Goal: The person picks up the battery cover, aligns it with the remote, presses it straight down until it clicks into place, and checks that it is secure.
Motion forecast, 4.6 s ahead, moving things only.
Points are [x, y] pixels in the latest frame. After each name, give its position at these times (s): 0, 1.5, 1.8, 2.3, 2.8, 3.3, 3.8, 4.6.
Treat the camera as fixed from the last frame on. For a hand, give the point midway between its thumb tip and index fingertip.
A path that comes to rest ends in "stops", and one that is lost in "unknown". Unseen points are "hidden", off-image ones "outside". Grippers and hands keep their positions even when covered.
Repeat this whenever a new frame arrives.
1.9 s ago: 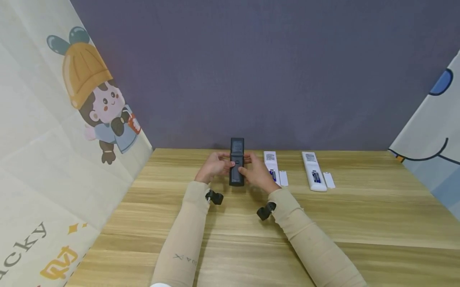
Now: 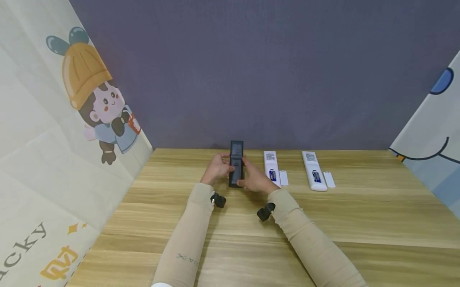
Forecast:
left hand: [234, 163] [233, 165] [233, 166] [232, 166] [230, 165] [230, 165] [231, 166] [262, 159]
right hand: [241, 169] [241, 170] [241, 171] [240, 172] [239, 173] [239, 173] [238, 172] [274, 154]

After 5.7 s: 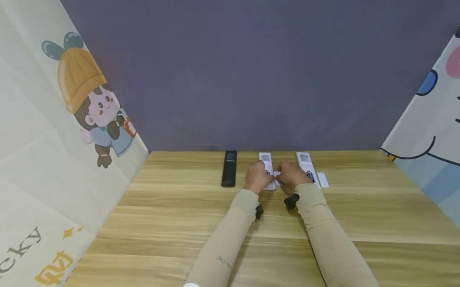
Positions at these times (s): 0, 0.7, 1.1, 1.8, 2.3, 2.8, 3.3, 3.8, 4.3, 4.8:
white battery cover: [278, 179] [278, 178] [278, 179] [278, 182] [281, 179] [281, 172] [282, 164] [280, 161] [276, 162] [272, 166]
left hand: [271, 174] [272, 171] [271, 167] [268, 168] [268, 167] [269, 164] [269, 163] stops
right hand: [280, 176] [279, 176] [279, 176] [278, 178] [282, 174] [283, 164] [284, 156] [284, 153] [282, 154] [278, 158]

